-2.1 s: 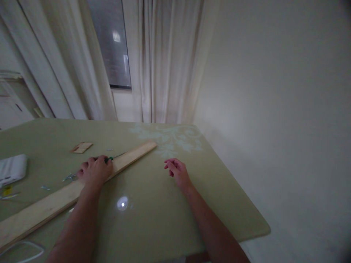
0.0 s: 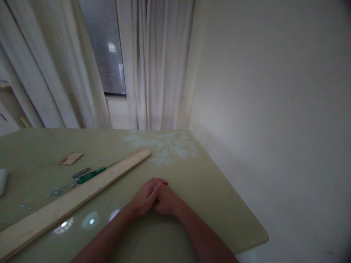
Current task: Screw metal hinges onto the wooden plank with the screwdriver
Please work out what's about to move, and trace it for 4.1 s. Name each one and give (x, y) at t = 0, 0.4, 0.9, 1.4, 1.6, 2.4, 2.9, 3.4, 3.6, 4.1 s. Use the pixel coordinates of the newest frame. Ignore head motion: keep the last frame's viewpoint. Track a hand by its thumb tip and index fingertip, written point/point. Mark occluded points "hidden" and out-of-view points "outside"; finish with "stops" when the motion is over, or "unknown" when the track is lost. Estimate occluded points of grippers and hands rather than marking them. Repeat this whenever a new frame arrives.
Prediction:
green-handled screwdriver: (101, 170) (101, 170) (101, 170) (101, 170) (101, 170) (103, 172) (138, 163) (166, 158) (167, 158) (169, 157)
long wooden plank: (85, 192) (80, 195) (80, 200) (143, 193) (147, 191) (147, 185) stops
left hand: (162, 184)/(168, 184) (125, 169)/(115, 161) (128, 177)/(124, 169) (152, 201)/(154, 182) (156, 198)/(157, 182) (103, 174)/(105, 168) (139, 165)/(137, 162) (103, 173)/(106, 169) (99, 174)/(102, 176) (105, 174)/(108, 172)
right hand: (150, 202)/(142, 198) (150, 192)/(150, 195) (152, 185)/(151, 186) (158, 175)/(158, 173) (159, 177)/(159, 174) (168, 167)/(166, 172) (157, 172)/(157, 166) (173, 161)/(171, 169) (175, 161)/(172, 169) (177, 160)/(174, 169)

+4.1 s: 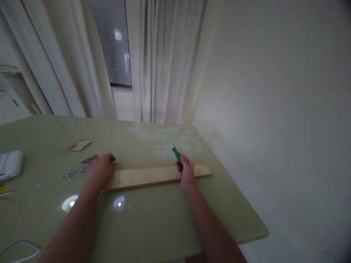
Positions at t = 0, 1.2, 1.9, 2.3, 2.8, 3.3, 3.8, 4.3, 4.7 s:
green-handled screwdriver: (175, 150) (181, 147) (181, 149) (191, 153) (175, 152) (171, 146) hidden hidden hidden
long wooden plank: (151, 175) (151, 175) (154, 176) (163, 180) stops
small metal hinge: hidden (156, 178) (155, 181) (161, 186) (164, 189) stops
left hand: (112, 162)/(115, 161) (160, 179)/(156, 179) (155, 185)/(156, 180) (161, 191)/(162, 186) (164, 194)/(165, 189) (164, 194)/(162, 189) (165, 195)/(163, 188) (107, 162)/(104, 160) (102, 164)/(105, 164)
right hand: (182, 154)/(178, 162) (182, 153)/(178, 156) (183, 153)/(178, 155) (201, 151)/(194, 155) (188, 160)/(184, 168) (181, 161)/(180, 170) (163, 160)/(163, 153) (171, 163)/(173, 156) (174, 162)/(176, 155)

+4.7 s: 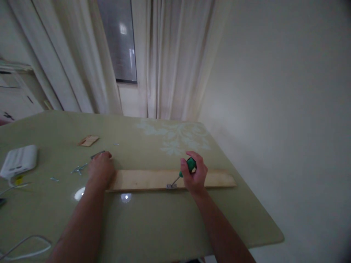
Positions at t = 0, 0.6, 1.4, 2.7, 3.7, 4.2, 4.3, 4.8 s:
small silver screw: hidden (147, 154) hidden hidden (169, 186) stops
left hand: (110, 159)/(113, 159) (146, 157)/(146, 155) (169, 186)/(170, 187) (168, 182)/(167, 184) (169, 186)/(168, 189) (169, 188)/(170, 183) (169, 187)/(168, 185) (170, 186)/(166, 187)
right hand: (183, 160)/(185, 153) (183, 161)/(186, 154) (184, 160)/(187, 154) (186, 161)/(186, 149) (185, 161)/(185, 149) (185, 161)/(190, 147) stops

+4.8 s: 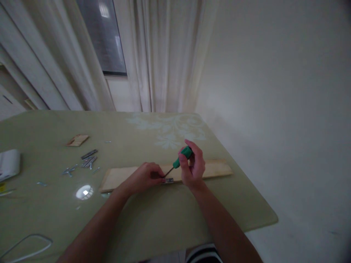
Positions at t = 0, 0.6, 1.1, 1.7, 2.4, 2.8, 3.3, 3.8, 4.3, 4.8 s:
green-handled screwdriver: (177, 164) (162, 164) (166, 165) (161, 167) (166, 165) (165, 164) (167, 164) (165, 165) (164, 167) (165, 162)
right hand: (180, 157)/(185, 142) (154, 154)/(162, 146) (160, 163)/(170, 150) (147, 163)/(157, 152) (173, 164)/(165, 156) (168, 165)/(162, 152) (168, 162)/(169, 150) (158, 162)/(164, 150) (153, 160)/(163, 152) (156, 155)/(166, 147)

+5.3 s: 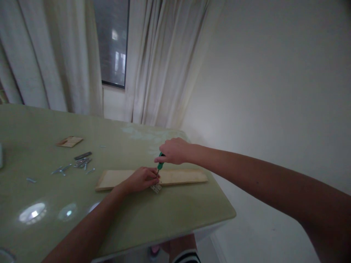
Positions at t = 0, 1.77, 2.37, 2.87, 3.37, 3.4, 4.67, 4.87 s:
small metal hinge: (156, 188) hidden (157, 182) (158, 183) (158, 182) stops
right hand: (154, 162)/(163, 155) (162, 168)/(159, 158) (156, 167)/(156, 160) (157, 167)/(156, 159) (158, 157)/(158, 149) (158, 156)/(158, 148) (168, 159)/(165, 150) (161, 164)/(164, 154)

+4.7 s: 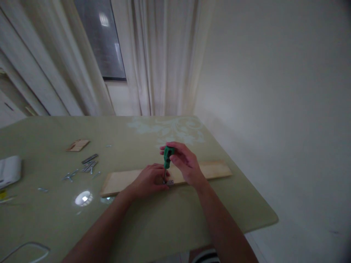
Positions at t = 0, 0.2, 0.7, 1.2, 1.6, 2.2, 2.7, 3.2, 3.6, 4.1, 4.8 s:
left hand: (169, 187)/(165, 182) (169, 187)/(163, 184) (169, 186)/(165, 183) (168, 186)/(163, 184) (169, 187)/(165, 184) (169, 186)/(165, 183) (169, 187)/(165, 183) (168, 178)/(168, 175) (168, 174)/(169, 166) (166, 170)/(166, 165) (167, 171)/(167, 172)
right hand: (171, 158)/(167, 146) (163, 166)/(165, 152) (165, 164)/(170, 150) (163, 164)/(165, 152) (167, 165)/(166, 151) (165, 163)/(174, 148) (166, 165)/(165, 149) (171, 160)/(172, 148) (169, 164)/(165, 152) (167, 166)/(164, 153) (167, 164)/(167, 152)

